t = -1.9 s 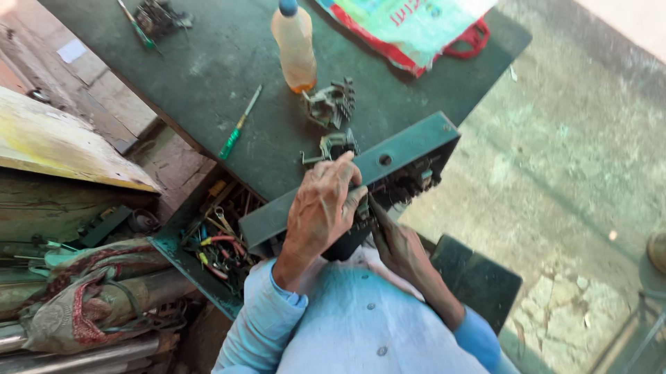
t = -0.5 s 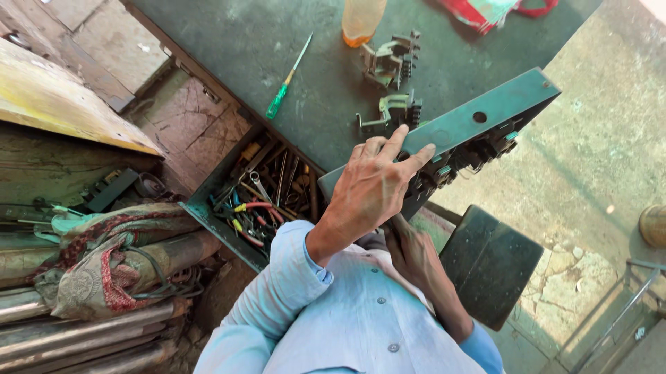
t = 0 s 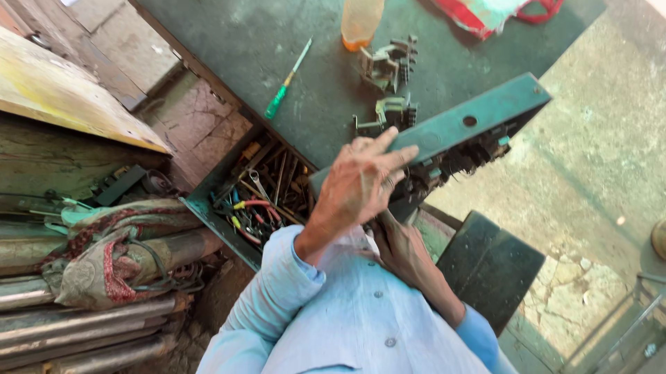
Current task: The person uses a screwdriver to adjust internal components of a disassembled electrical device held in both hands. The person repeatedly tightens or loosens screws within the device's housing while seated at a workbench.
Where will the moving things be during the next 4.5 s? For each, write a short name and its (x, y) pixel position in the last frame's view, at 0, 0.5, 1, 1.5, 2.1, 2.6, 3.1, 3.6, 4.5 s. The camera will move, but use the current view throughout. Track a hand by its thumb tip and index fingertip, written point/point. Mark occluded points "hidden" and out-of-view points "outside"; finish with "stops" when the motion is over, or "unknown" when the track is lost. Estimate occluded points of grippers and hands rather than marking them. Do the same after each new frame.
right hand: (379, 236)/(379, 226) (384, 237)/(383, 209) (382, 234)/(382, 224) (410, 248)/(404, 214) (385, 234)/(384, 221) (386, 232)/(383, 218) (385, 234)/(381, 224) stops

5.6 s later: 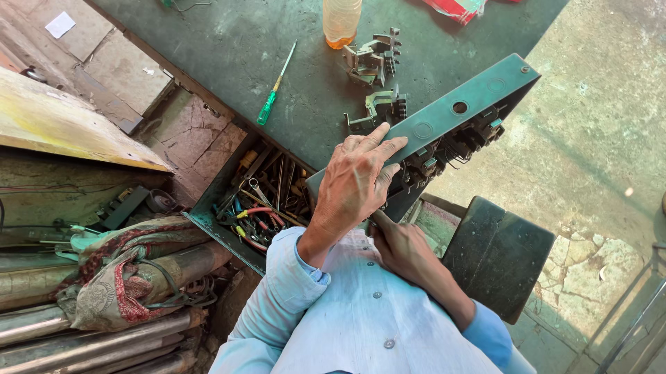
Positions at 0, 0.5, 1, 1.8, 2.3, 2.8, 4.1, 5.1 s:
grey metal electrical device housing: (427, 149) (426, 149) (426, 153) (430, 149) (426, 156) (422, 157) (425, 156) (420, 161)
left hand: (395, 170)/(402, 138) (394, 167)/(400, 137) (394, 171)/(402, 138) (396, 169)/(403, 136) (394, 171)/(400, 139) (394, 172)/(400, 139) (395, 170)/(400, 139) (386, 184)/(401, 150)
right hand: (377, 232)/(372, 224) (377, 233)/(373, 213) (374, 231)/(378, 226) (375, 232)/(373, 205) (374, 237)/(370, 206) (369, 233)/(370, 223) stops

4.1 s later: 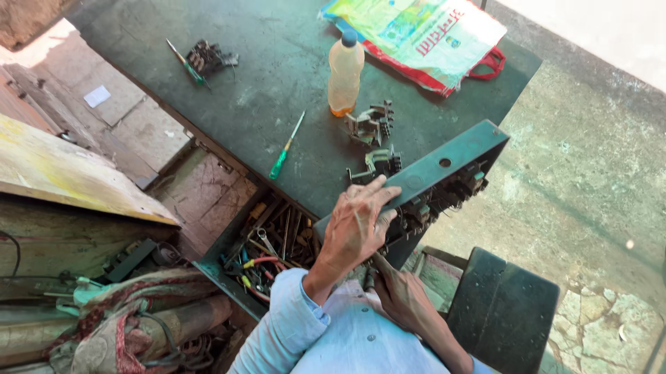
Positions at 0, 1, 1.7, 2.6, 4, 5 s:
left hand: (391, 214)/(395, 186) (385, 226)/(396, 196) (384, 220)/(384, 201) (383, 219)/(383, 202) (379, 217)/(376, 201) (380, 225)/(377, 206)
right hand: (376, 278)/(374, 265) (378, 279)/(374, 266) (381, 277)/(380, 252) (368, 282)/(365, 254) (362, 285)/(361, 262) (361, 284)/(364, 274)

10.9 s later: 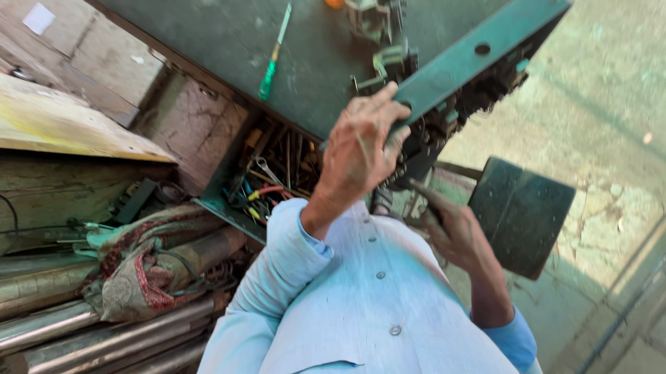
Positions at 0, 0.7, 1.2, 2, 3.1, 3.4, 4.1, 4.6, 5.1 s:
grey metal electrical device housing: (447, 96) (450, 91) (455, 92) (449, 98) (461, 99) (452, 108) (460, 99) (454, 98) (452, 88)
small thin dark hand tool: (414, 186) (423, 180) hidden hidden hidden hidden hidden (494, 121) hidden
left hand: (405, 132)/(402, 111) (410, 128)/(407, 109) (392, 97)/(399, 92) (391, 104)/(389, 96) (433, 128)/(420, 83) (440, 118)/(432, 74) (449, 112)/(438, 71) (449, 109)/(442, 66) (471, 87)/(462, 42)
right hand: (428, 214)/(419, 184) (432, 205)/(426, 175) (390, 175)/(380, 144) (387, 177)/(382, 164) (455, 133)/(451, 109) (443, 143)/(436, 122) (450, 143)/(438, 118) (510, 147)/(497, 123) (507, 86)/(498, 64)

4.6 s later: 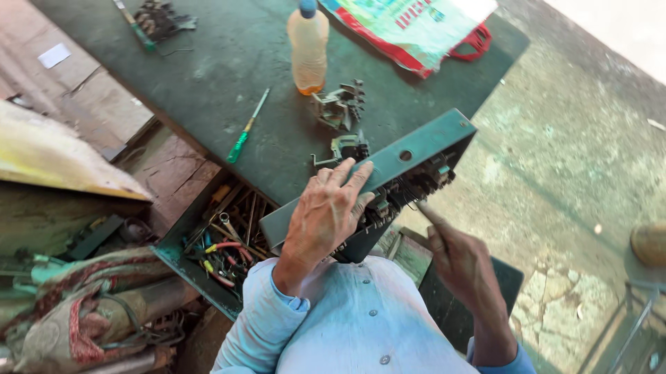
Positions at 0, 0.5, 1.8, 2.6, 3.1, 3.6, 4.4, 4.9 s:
grey metal electrical device housing: (375, 189) (374, 180) (373, 189) (364, 188) (366, 186) (365, 193) stops
left hand: (370, 197)/(366, 162) (390, 181)/(384, 145) (404, 177)/(398, 143) (419, 167)/(417, 132) (422, 165)/(420, 129) (420, 170)/(420, 135) (421, 169)/(418, 135) (417, 168)/(415, 135)
right hand: (432, 232)/(425, 209) (436, 177)/(431, 157) (433, 180)/(419, 166) (426, 182)/(422, 177) (431, 180)/(417, 166) (425, 186)/(419, 176) (425, 190)/(414, 173) (427, 189)/(415, 166)

